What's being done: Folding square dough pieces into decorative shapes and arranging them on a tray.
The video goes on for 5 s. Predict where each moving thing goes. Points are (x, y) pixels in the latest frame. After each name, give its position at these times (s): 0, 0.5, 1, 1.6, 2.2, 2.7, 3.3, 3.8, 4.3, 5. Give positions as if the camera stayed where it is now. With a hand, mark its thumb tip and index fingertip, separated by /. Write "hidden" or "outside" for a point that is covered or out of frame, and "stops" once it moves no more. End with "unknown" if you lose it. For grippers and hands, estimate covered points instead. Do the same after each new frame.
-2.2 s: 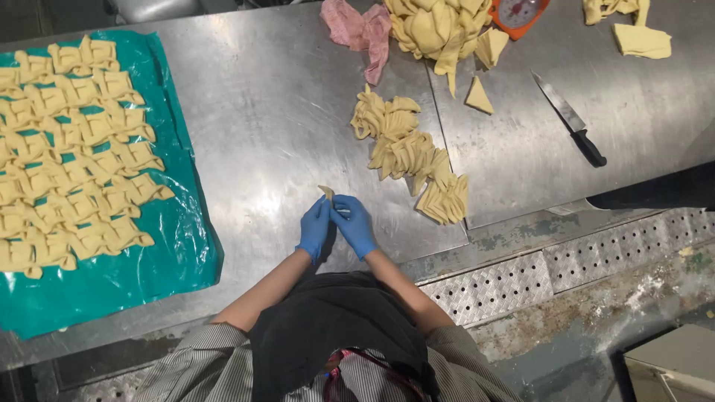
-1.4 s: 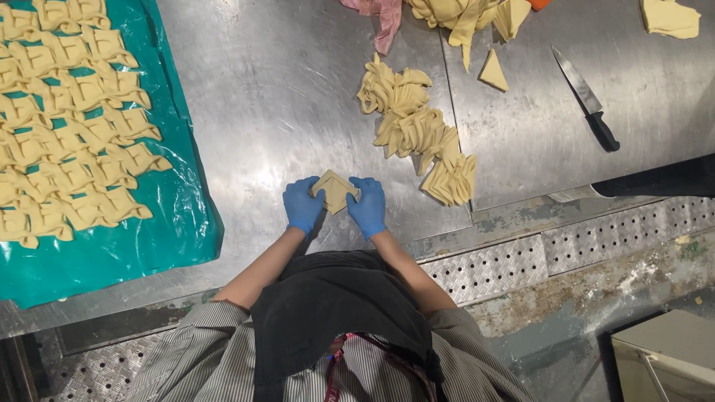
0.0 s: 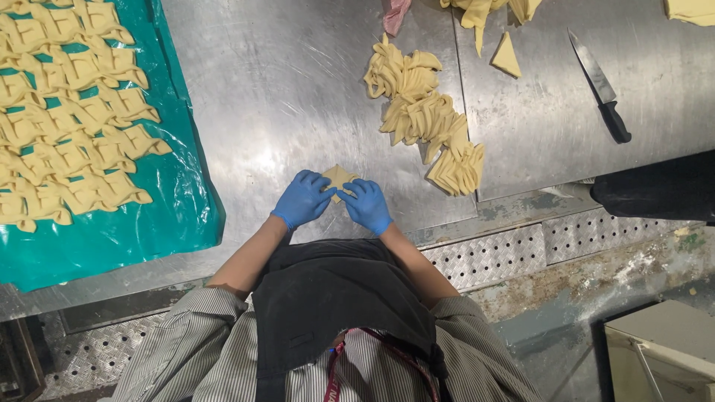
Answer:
yellow pastry dough square: (338, 181) (339, 181) (336, 178) (332, 176) (338, 178) (342, 183) (317, 182) (148, 179) (145, 176) (160, 181)
left hand: (330, 199)/(335, 191) (328, 201)/(336, 192) (333, 190)/(333, 182) (337, 197)/(341, 190) (328, 190)/(329, 174) (339, 172)/(337, 162) (320, 178)/(321, 172) (155, 179)/(145, 172) (157, 180)/(138, 177) (152, 189)/(138, 189)
right hand: (348, 200)/(338, 191) (340, 203)/(339, 198) (340, 193)/(341, 186) (340, 169)/(342, 165) (333, 193)/(338, 165) (333, 198)/(342, 162) (364, 177)/(368, 158) (357, 181)/(361, 163) (357, 179)/(361, 161) (360, 177)/(367, 159)

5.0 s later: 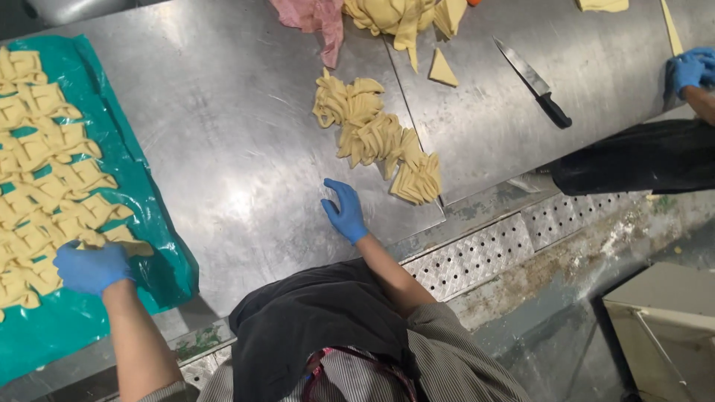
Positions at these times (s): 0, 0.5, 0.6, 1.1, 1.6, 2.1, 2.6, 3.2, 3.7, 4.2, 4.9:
yellow pastry dough square: hidden (409, 146) (412, 142) (417, 142) (334, 179) (323, 187) (324, 200) stops
left hand: (116, 248)/(100, 251) (291, 208)/(288, 210) (288, 208)/(287, 207) (291, 207)/(290, 204) (330, 191)/(328, 184) (315, 192)/(315, 191) (309, 195)/(310, 192) (314, 196)/(312, 183) (307, 215)/(316, 209) (313, 222)/(318, 215) (317, 226)/(321, 218)
right hand: (325, 202)/(328, 185) (405, 157)/(416, 135) (410, 152)/(418, 136) (426, 143)/(431, 138) (335, 194)/(339, 184) (328, 199)/(329, 188) (333, 202)/(335, 187) (327, 200)/(330, 185) (334, 213)/(325, 209) (335, 221)/(323, 214) (326, 226)/(325, 220)

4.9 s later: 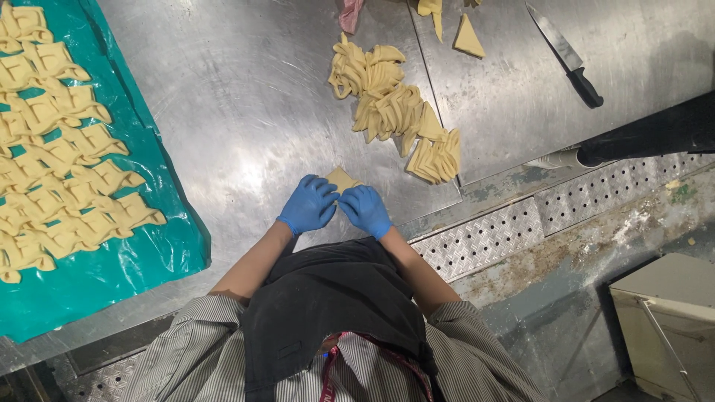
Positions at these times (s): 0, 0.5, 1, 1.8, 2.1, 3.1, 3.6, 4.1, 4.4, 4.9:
yellow pastry dough square: (340, 182) (342, 180) (341, 183) (346, 182) (343, 184) (69, 280) (56, 279) (42, 327) stops
left hand: (332, 204)/(337, 196) (337, 186)/(338, 178) (335, 177)/(332, 176) (344, 171)/(340, 163) (340, 182)/(337, 176) (55, 278)/(56, 273) (53, 277)/(50, 277) (287, 233)/(283, 233) (317, 212)/(309, 223) (305, 218)/(298, 231)
right hand: (341, 205)/(340, 198) (342, 189)/(341, 173) (342, 174)/(343, 164) (348, 186)/(360, 159) (353, 189)/(365, 162) (354, 182)/(362, 169) (350, 196)/(362, 183) (354, 198)/(362, 185) (440, 192)/(449, 183) (451, 176)/(467, 171)

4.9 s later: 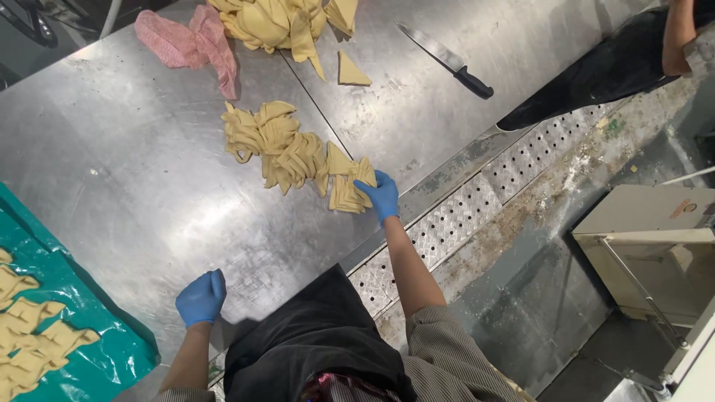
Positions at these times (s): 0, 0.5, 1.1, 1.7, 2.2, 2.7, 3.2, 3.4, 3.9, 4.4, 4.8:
yellow pastry dough square: (364, 172) (363, 161) (371, 155) (382, 155) (383, 160) (354, 174) (244, 235) (247, 247) (246, 245) (247, 251) (248, 259)
left hand: (217, 270)/(215, 284) (219, 264)/(216, 276) (220, 257)/(218, 269) (220, 259)/(218, 273) (220, 260)/(217, 273) (215, 248)/(219, 259) (234, 243)/(235, 237) (227, 243)/(237, 242) (237, 250)/(237, 245) (236, 256)/(227, 244) (236, 254)/(237, 251)
right hand: (357, 183)/(372, 173) (355, 167)/(374, 155) (369, 162)/(380, 156) (400, 150)/(395, 150) (392, 154)/(392, 156) (346, 179)/(352, 173) (240, 254)/(247, 241) (260, 244)/(260, 236) (244, 260)/(257, 233) (263, 250)/(262, 234) (252, 245)/(248, 234)

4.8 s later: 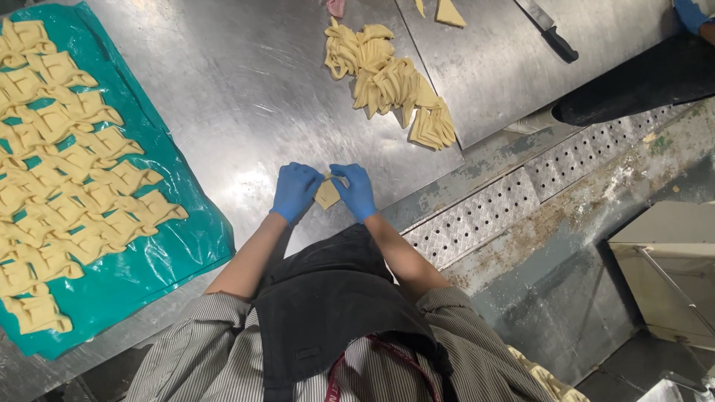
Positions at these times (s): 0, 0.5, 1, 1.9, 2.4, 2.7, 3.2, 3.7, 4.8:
yellow pastry dough square: (327, 191) (325, 186) (324, 185) (330, 185) (336, 185) (333, 188) (335, 188) (126, 253) (61, 308)
left hand: (319, 183)/(320, 180) (314, 201)/(318, 192) (319, 210)/(321, 199) (327, 175)/(325, 173) (326, 176)/(326, 174) (329, 179)/(326, 171) (331, 188)/(329, 181) (128, 256)/(119, 246) (259, 201)/(257, 200)
right hand: (333, 179)/(333, 167) (336, 205)/(323, 196) (328, 211)/(326, 197) (332, 174)/(332, 170) (325, 197)/(332, 171) (343, 179)/(357, 155) (351, 181)/(355, 161) (350, 193)/(350, 181) (338, 196)/(341, 182)

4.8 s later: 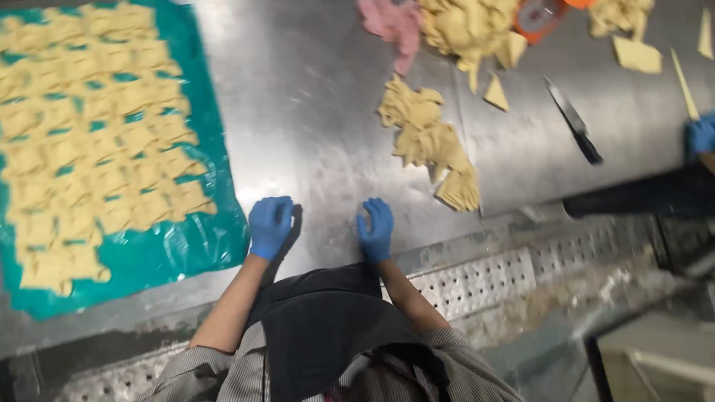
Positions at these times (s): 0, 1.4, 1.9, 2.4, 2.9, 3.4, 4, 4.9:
yellow pastry dough square: hidden (468, 188) (389, 197) (352, 203) (351, 200) (349, 200) (349, 209) (353, 220)
left hand: (290, 204)/(288, 203) (351, 216)/(339, 226) (359, 207)/(357, 201) (348, 205)/(346, 202) (344, 205)/(341, 196) (352, 211)/(344, 202) (338, 209)/(332, 197) (345, 211)/(349, 206)
right hand: (360, 216)/(366, 204) (480, 181)/(479, 183) (404, 196)/(399, 194) (354, 209)/(356, 201) (350, 209)/(349, 206) (349, 210)/(348, 206) (361, 216)/(368, 205) (364, 209)/(362, 203)

